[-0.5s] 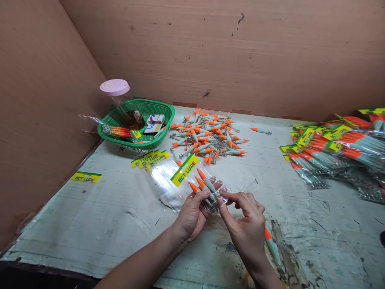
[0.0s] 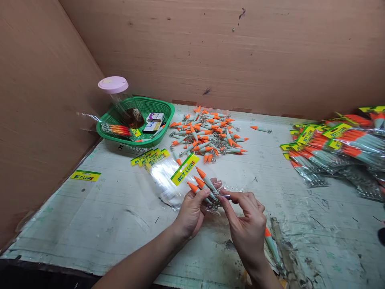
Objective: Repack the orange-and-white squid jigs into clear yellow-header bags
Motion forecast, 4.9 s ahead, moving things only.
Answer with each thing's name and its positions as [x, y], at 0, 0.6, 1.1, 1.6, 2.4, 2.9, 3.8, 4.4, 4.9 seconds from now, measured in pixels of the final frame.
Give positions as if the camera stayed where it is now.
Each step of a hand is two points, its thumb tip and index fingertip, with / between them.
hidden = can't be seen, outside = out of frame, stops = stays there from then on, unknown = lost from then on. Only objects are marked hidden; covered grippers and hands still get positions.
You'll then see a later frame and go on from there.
orange-and-white squid jig: [273, 246] [273, 246] [273, 246] [273, 246] [273, 246] [273, 246] [273, 246] [272, 245] [272, 238]
left hand: [210, 189]/[214, 180] [208, 186]/[211, 179] [209, 188]/[212, 180] [203, 181]/[213, 177] [205, 183]/[212, 177] [208, 184]/[212, 176] [203, 182]/[208, 177] stops
right hand: [221, 199]/[222, 196] [221, 202]/[222, 194] [226, 201]/[226, 201] [229, 205]/[227, 203] [229, 202]/[231, 200] [228, 201]/[225, 196] [298, 262]/[289, 257] [281, 266]/[271, 251] [310, 281]/[297, 261]

